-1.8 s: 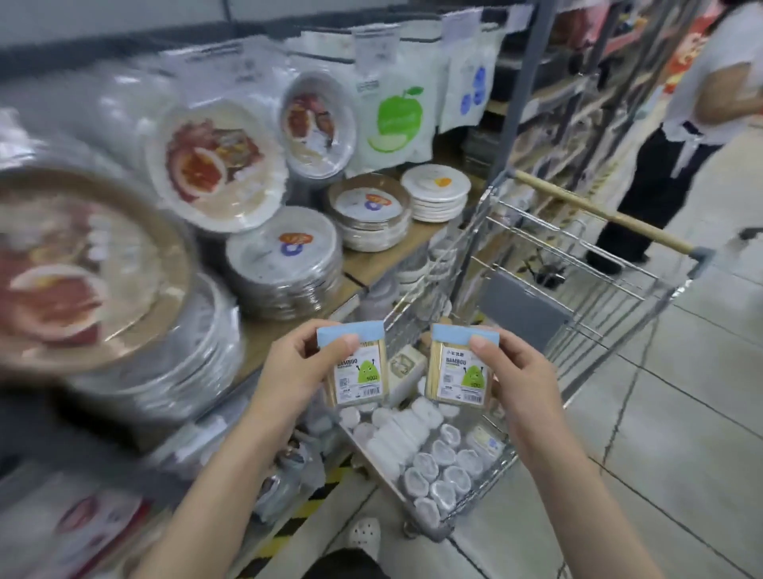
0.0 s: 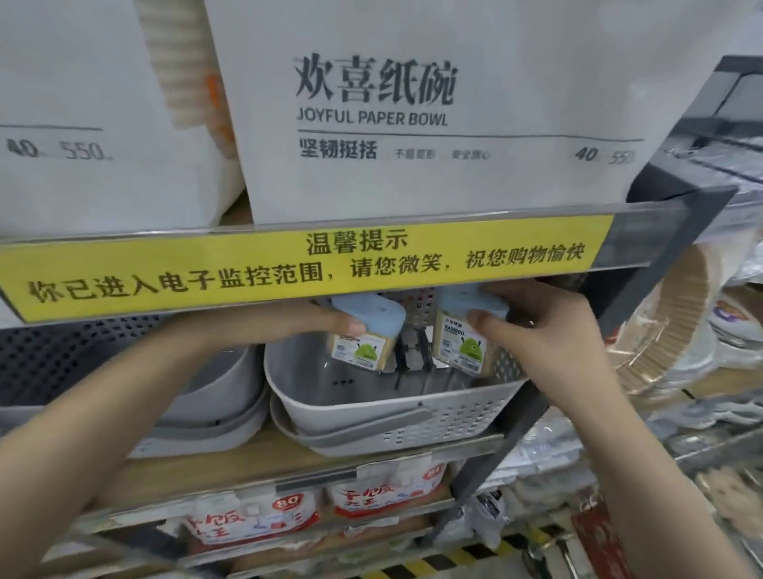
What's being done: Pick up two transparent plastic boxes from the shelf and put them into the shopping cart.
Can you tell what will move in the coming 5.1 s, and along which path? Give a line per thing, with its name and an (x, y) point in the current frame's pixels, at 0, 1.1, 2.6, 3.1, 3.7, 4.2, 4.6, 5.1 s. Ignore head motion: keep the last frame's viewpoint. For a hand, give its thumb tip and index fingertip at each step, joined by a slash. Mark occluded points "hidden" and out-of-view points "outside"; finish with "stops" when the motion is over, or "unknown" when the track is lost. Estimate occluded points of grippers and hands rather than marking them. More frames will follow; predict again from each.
blue-lidded toothpick box: (366, 332) (455, 398) hidden hidden hidden hidden hidden hidden
blue-lidded toothpick box: (469, 331) (454, 368) (457, 379) (457, 379) hidden hidden hidden hidden
left hand: (380, 327)/(377, 294) (430, 408)/(433, 398) (424, 405)/(432, 415) (437, 350)/(422, 351) outside outside outside outside
right hand: (470, 313)/(475, 296) (457, 378)/(458, 361) (486, 345)/(473, 351) (529, 366)/(512, 358) outside outside outside outside

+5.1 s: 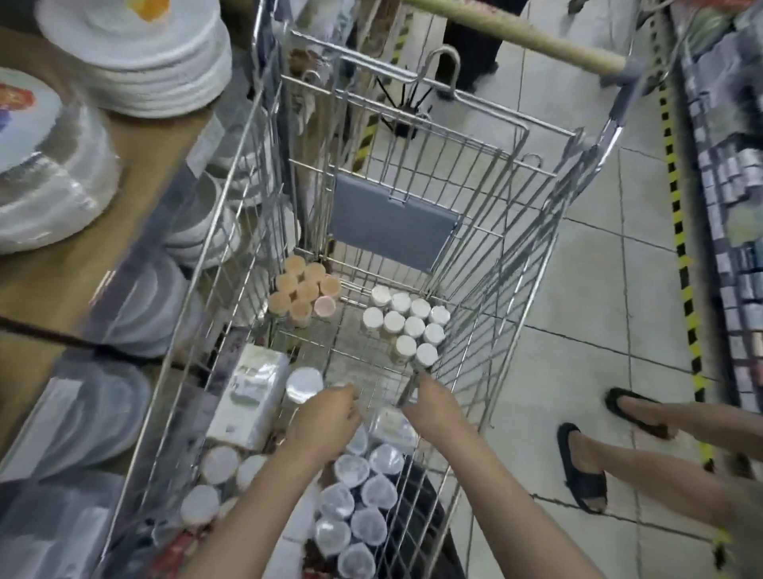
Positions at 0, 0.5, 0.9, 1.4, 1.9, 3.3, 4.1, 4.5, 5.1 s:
white-lidded round toothpick jar: (404, 350) (404, 350) (403, 349) (335, 358) outside hidden hidden hidden hidden
white-lidded round toothpick jar: (424, 357) (424, 357) (422, 355) (392, 354) outside hidden hidden hidden hidden
left hand: (360, 403)/(362, 390) (391, 365)/(388, 345) (410, 357)/(404, 339) (346, 376)/(335, 348) outside unknown
right hand: (406, 398)/(414, 375) (414, 359)/(428, 349) (419, 359)/(431, 347) (379, 371)/(396, 341) outside unknown

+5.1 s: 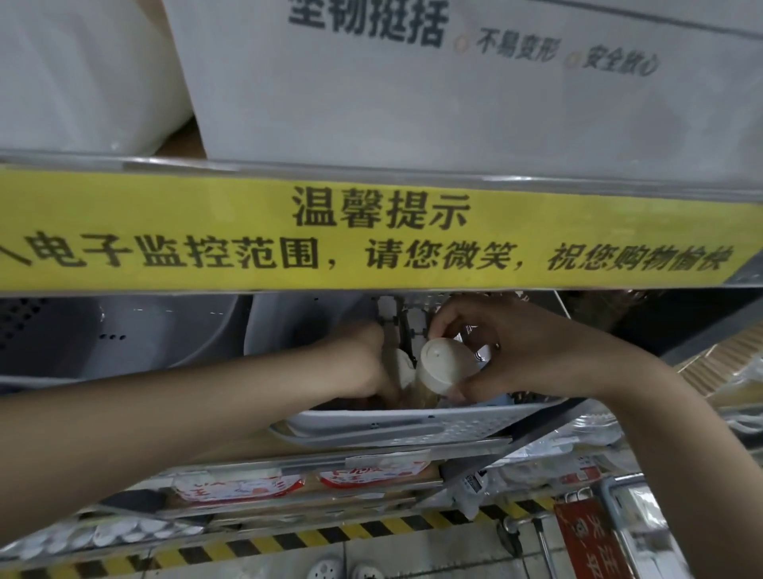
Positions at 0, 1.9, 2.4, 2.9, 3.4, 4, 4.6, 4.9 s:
white-lidded round toothpick jar: (399, 371) hidden (429, 391) (429, 391) (429, 391) hidden hidden hidden
white-lidded round toothpick jar: (440, 372) (392, 363) (380, 385) (382, 387) (381, 385) hidden hidden hidden
left hand: (401, 403)/(387, 373) (365, 348)/(366, 371) (367, 390)/(368, 389) (372, 388)/(363, 388) (387, 317)/(359, 326) outside outside outside
right hand: (445, 399)/(428, 346) (389, 396)/(379, 352) (393, 375)/(378, 350) (452, 360)/(452, 343) (503, 351)/(484, 326) outside outside outside

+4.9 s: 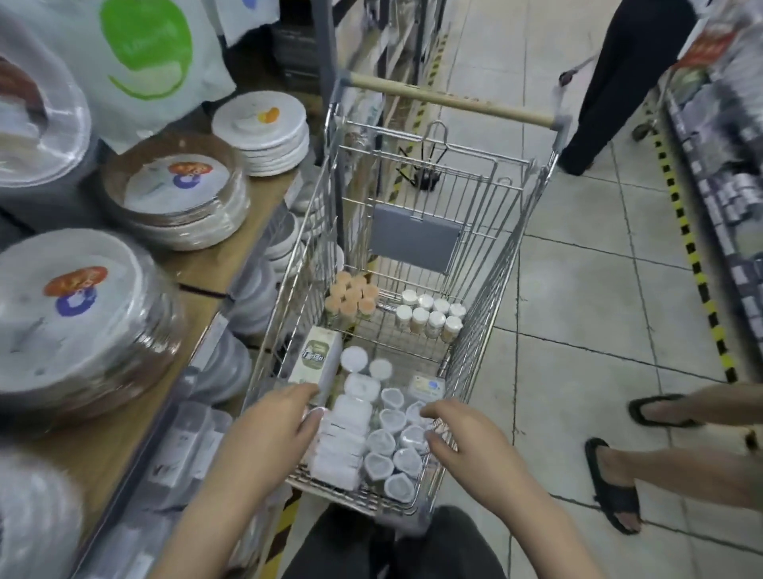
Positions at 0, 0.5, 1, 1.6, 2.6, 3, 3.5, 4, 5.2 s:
white-lidded round toothpick jar: (403, 316) (403, 316) (403, 316) (405, 313) (343, 302) (306, 329) outside hidden hidden
white-lidded round toothpick jar: (420, 319) (420, 319) (420, 319) (420, 318) (398, 295) (402, 315) outside hidden hidden
left hand: (326, 395)/(328, 373) (404, 323)/(404, 318) (387, 327)/(386, 324) (404, 320)/(403, 299) (353, 310)/(339, 288) (324, 343)/(299, 315) outside unknown
right hand: (428, 422)/(418, 400) (427, 344)/(426, 338) (418, 325)/(428, 318) (413, 325)/(426, 313) (393, 311)/(406, 286) (399, 339)/(404, 302) outside unknown

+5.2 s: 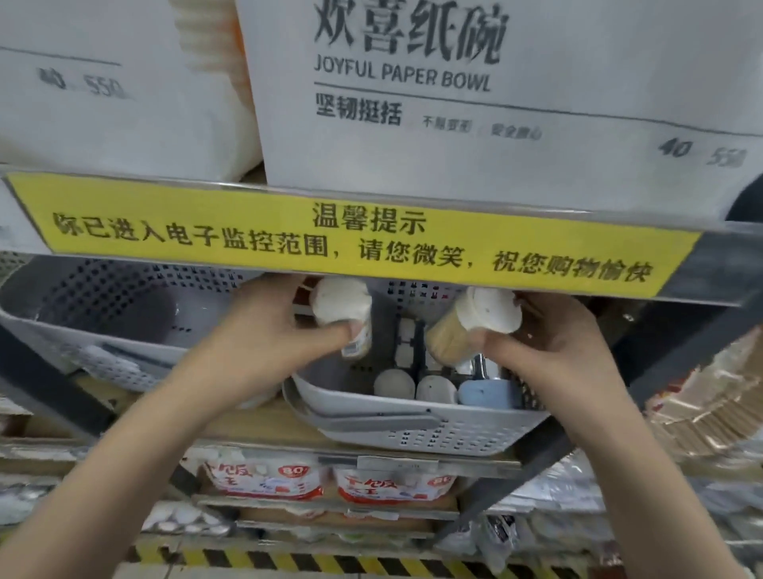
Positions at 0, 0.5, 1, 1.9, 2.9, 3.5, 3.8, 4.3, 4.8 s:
white-lidded round toothpick jar: (345, 315) (347, 318) (348, 320) (338, 338) (342, 351) (339, 353) (339, 353) hidden hidden
white-lidded round toothpick jar: (473, 324) (410, 315) (387, 308) (373, 336) (376, 349) (375, 352) (375, 352) hidden hidden
right hand: (460, 337)/(479, 291) (412, 325)/(421, 323) (386, 320)/(385, 310) (371, 353)/(373, 316) (372, 356)/(380, 330) (431, 333)/(429, 302) (654, 510)/(655, 453) outside outside

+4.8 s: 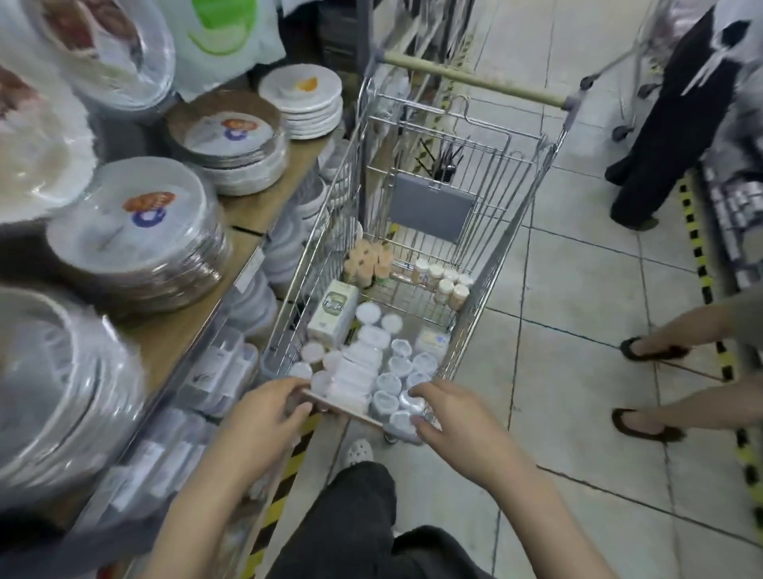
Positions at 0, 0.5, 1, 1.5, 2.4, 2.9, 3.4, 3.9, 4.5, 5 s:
white-lidded round toothpick jar: (444, 290) (444, 290) (444, 290) (446, 288) (396, 282) (347, 263) (252, 372) hidden hidden hidden
white-lidded round toothpick jar: (458, 296) (458, 296) (458, 296) (460, 294) (436, 278) (408, 256) (337, 321) outside hidden hidden
left hand: (314, 392)/(316, 371) (405, 284)/(406, 279) (430, 288)/(427, 283) (441, 290)/(439, 276) (402, 285)/(392, 272) (359, 267)/(347, 244) (270, 384)/(231, 360) unknown
right hand: (413, 403)/(408, 378) (446, 296)/(446, 286) (451, 281)/(460, 279) (457, 295)/(463, 288) (426, 274)/(440, 267) (406, 261)/(414, 234) (327, 335)/(317, 292) outside unknown

